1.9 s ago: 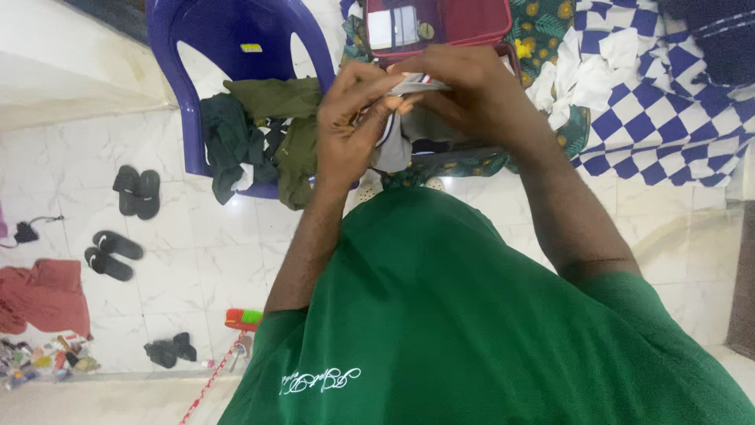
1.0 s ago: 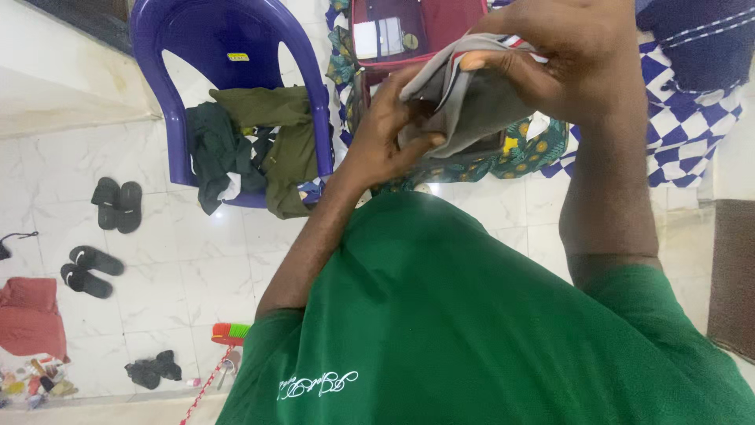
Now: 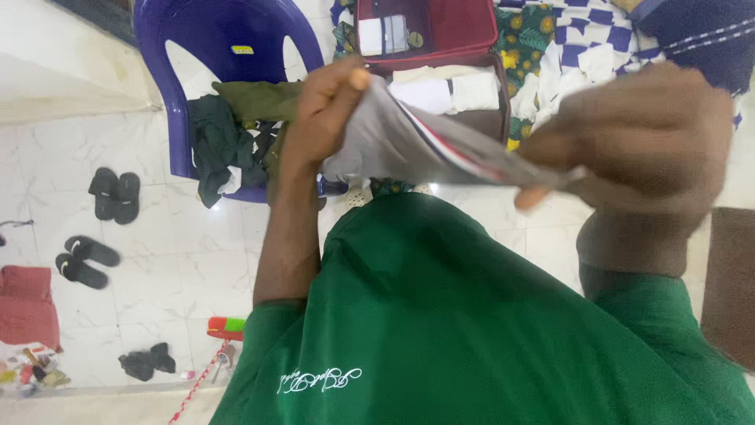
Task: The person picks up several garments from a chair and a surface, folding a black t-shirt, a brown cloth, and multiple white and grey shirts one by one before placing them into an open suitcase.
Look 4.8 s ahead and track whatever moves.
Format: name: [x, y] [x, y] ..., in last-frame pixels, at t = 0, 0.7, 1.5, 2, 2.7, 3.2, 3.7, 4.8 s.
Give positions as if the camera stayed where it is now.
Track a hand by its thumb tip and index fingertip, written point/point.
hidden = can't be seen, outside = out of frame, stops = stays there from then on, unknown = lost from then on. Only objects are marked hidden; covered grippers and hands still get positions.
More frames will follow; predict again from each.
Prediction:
grey shorts with striped waistband: [419, 144] [501, 127] [391, 129] [424, 147] [384, 142] [382, 200] [390, 202] [370, 165]
left hand: [365, 79]/[354, 103] [406, 172]/[429, 173] [358, 129]/[382, 114] [369, 135]/[401, 125] [313, 116]/[322, 121] [396, 155]/[396, 141] [410, 173]/[398, 158] [380, 155]/[376, 136]
right hand: [549, 188]/[535, 163] [548, 102]/[530, 84] [443, 117]/[445, 79] [517, 75]/[455, 54] [424, 138]/[414, 123] [413, 169]/[396, 179] [425, 203]/[417, 197] [391, 109]/[398, 106]

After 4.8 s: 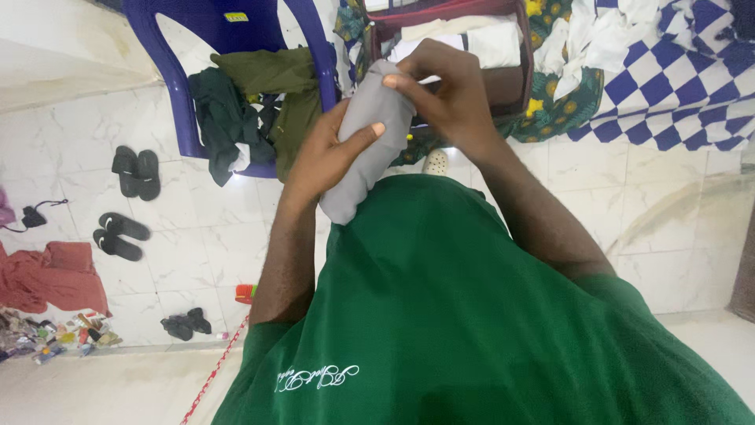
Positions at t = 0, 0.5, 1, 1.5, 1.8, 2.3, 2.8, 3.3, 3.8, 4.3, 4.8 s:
grey shorts with striped waistband: [369, 139] [375, 132] [363, 157] [380, 169] [403, 173] [391, 156] [392, 134] [394, 92] [417, 94] [387, 111] [421, 84]
left hand: [380, 128]/[377, 104] [368, 126]/[374, 99] [372, 143]/[382, 113] [384, 132]/[391, 133] [407, 149]/[413, 159] [386, 129]/[392, 134] [374, 141]/[377, 123] [371, 107]/[378, 87] [401, 128]/[367, 76] [381, 107]/[376, 77] [373, 97]/[374, 67]
right hand: [392, 74]/[401, 70] [416, 82]/[427, 45] [395, 162]/[378, 85] [426, 153]/[428, 109] [445, 187]/[475, 76] [420, 147]/[421, 135] [447, 86]/[465, 45] [437, 90]/[414, 86] [430, 68]/[407, 61] [397, 88]/[402, 63] [472, 12]/[458, 15]

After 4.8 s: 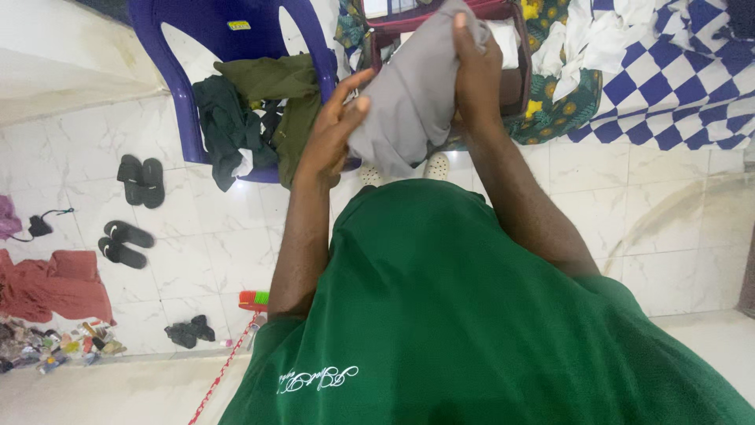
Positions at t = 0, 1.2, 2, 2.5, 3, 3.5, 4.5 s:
grey shorts with striped waistband: [413, 92] [431, 143] [430, 97] [427, 108] [428, 111] [436, 97] [436, 97]
left hand: [366, 106]/[367, 78] [413, 151]/[406, 132] [413, 110]/[400, 87] [408, 116]/[418, 94] [408, 116]/[419, 94] [406, 147]/[404, 124] [289, 116]/[280, 114]
right hand: [459, 23]/[446, 26] [450, 144]/[462, 126] [455, 109]/[459, 79] [445, 115]/[433, 90] [441, 115]/[434, 93] [446, 125]/[434, 109] [416, 165]/[413, 152]

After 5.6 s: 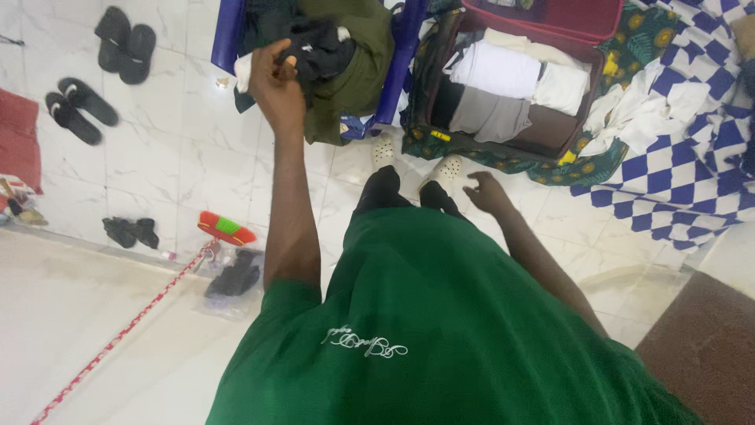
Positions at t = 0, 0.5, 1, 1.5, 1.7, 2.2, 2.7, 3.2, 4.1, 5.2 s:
black shorts with white drawstring: [319, 50] [389, 150] [471, 183] [521, 200] [516, 189] [547, 190] [501, 164] [559, 184] [556, 175] [521, 168]
left hand: [292, 64]/[291, 43] [364, 128]/[372, 112] [414, 154]/[430, 127] [467, 144]/[481, 138] [473, 110]/[494, 102] [484, 185]/[476, 175] [469, 175]/[474, 151] [503, 151]/[522, 129] [476, 170]/[466, 155] [458, 161]/[478, 150]
right hand: [462, 187]/[468, 172] [424, 138]/[430, 110] [479, 146]/[475, 140] [510, 184]/[529, 158] [530, 172]/[543, 161] [554, 141]/[561, 145] [513, 170]/[521, 164] [538, 206]/[556, 151] [530, 168]/[556, 153] [519, 154]/[523, 155]

